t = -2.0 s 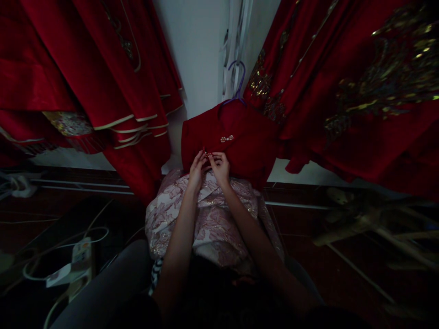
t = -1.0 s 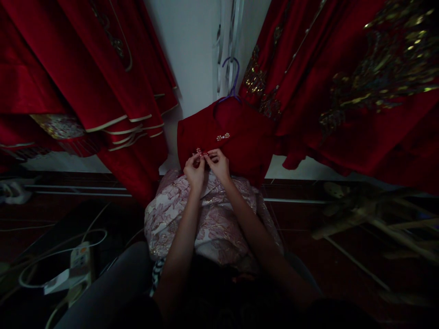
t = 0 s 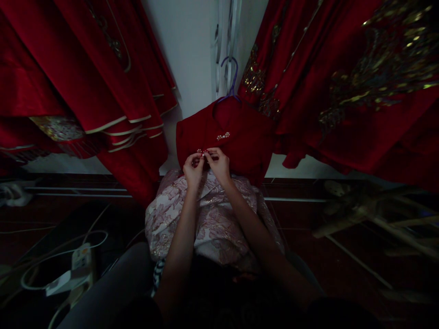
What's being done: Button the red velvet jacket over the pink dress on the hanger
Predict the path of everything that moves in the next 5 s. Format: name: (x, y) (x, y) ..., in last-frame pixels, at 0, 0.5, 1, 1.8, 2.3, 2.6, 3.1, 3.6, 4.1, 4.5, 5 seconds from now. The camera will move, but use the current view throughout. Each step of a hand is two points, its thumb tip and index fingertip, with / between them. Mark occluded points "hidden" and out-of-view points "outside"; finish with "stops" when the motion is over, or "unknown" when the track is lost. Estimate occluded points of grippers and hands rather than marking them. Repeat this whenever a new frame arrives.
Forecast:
left hand: (203, 157)/(202, 155) (211, 169)/(204, 161) (195, 163)/(191, 160) (199, 166)/(199, 162) (216, 182)/(214, 177) (208, 179)/(210, 177) (211, 178)/(211, 176) (210, 172)/(210, 171) (212, 174)/(213, 175) (210, 176)/(212, 174) (209, 176)/(210, 174)
right hand: (207, 153)/(206, 151) (238, 174)/(232, 170) (223, 175)/(223, 167) (244, 168)/(243, 165) (235, 182)/(239, 175) (225, 174)/(228, 171) (213, 177)/(217, 174) (216, 174)/(216, 172) (218, 175)/(219, 174) (215, 176)/(215, 175) (214, 177)/(215, 175)

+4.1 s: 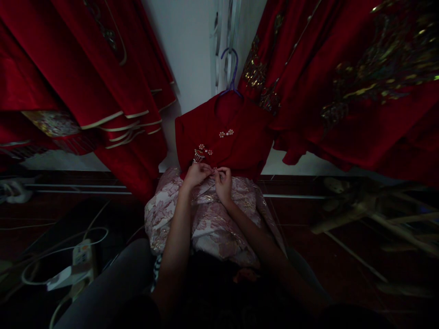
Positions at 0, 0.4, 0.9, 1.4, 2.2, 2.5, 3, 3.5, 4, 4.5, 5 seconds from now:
left hand: (212, 170)/(212, 171) (210, 172)/(211, 170) (209, 172)/(210, 170) (208, 171)/(211, 171) (211, 173)/(210, 168) (211, 175)/(210, 172) (212, 172)/(211, 170) (214, 170)/(212, 169) (214, 169)/(214, 166) (204, 150)/(208, 148) (206, 150)/(210, 149)

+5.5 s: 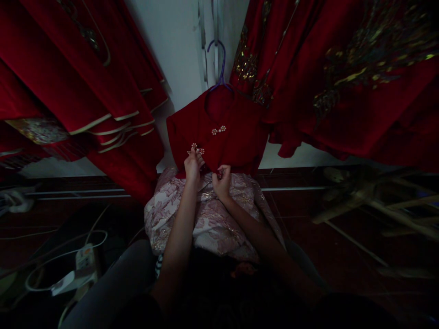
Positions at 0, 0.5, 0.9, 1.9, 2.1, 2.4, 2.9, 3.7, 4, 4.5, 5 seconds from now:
red velvet jacket: (217, 134) (216, 135) (223, 137) (225, 141) (225, 141) (228, 113) (227, 110) (181, 161) stops
pink brocade dress: (209, 212) (209, 212) (209, 212) (209, 212) (209, 212) (209, 212) (209, 212) (216, 199) (216, 199) stops
left hand: (195, 148)/(202, 150) (198, 151)/(199, 152) (219, 134)/(218, 131) (217, 127)/(221, 127) (216, 120)/(220, 111) (193, 116)/(185, 92) (182, 126)/(174, 112) (170, 152)/(168, 146) (186, 124)/(188, 118) (172, 129)/(177, 112) (185, 150)/(193, 141)

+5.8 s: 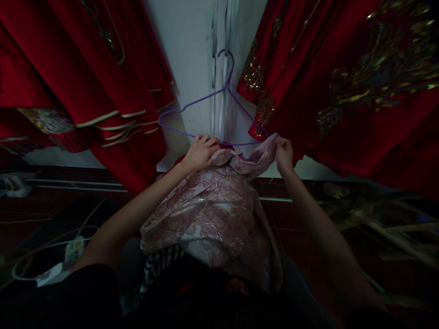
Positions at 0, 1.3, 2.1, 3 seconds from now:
left hand: (213, 155)/(220, 150) (176, 129)/(174, 128) (176, 122)/(176, 123) (182, 166)/(178, 164)
right hand: (279, 137)/(278, 140) (267, 106)/(264, 110) (267, 106)/(265, 111) (259, 109)/(257, 115)

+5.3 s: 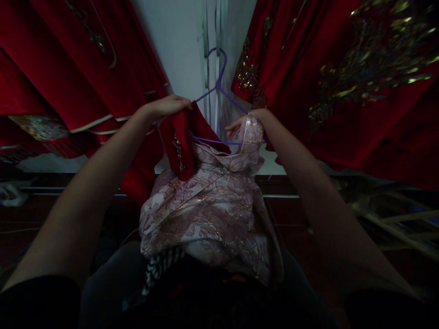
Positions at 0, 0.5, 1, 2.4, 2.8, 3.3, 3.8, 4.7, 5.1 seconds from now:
red velvet jacket: (184, 139) (181, 138) (199, 126) (213, 126) (216, 137) stops
left hand: (190, 105)/(190, 114) (187, 106)/(186, 114) (187, 120)/(186, 120) (201, 118)/(198, 124) (210, 128)/(211, 136) (213, 145)/(206, 143) (216, 146)/(215, 143) (221, 145)/(220, 145) (226, 146)/(224, 150)

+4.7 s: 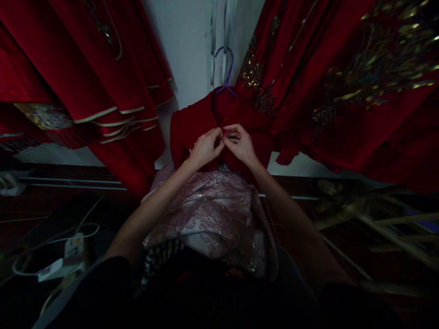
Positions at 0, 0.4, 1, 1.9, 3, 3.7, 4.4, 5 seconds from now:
red velvet jacket: (221, 129) (220, 130) (214, 133) (220, 137) stops
left hand: (224, 142)/(223, 141) (228, 143)/(227, 147) (228, 149)/(231, 149) (226, 159)/(223, 161) (199, 150)/(198, 147) (199, 157)/(201, 155) (225, 169)/(223, 158) (237, 164)/(227, 177)
right hand: (224, 139)/(224, 129) (236, 165)/(237, 154) (254, 124)/(255, 127) (223, 165)/(229, 159) (203, 146)/(204, 146) (221, 159)/(216, 157) (230, 161)/(225, 160) (236, 160)/(233, 152)

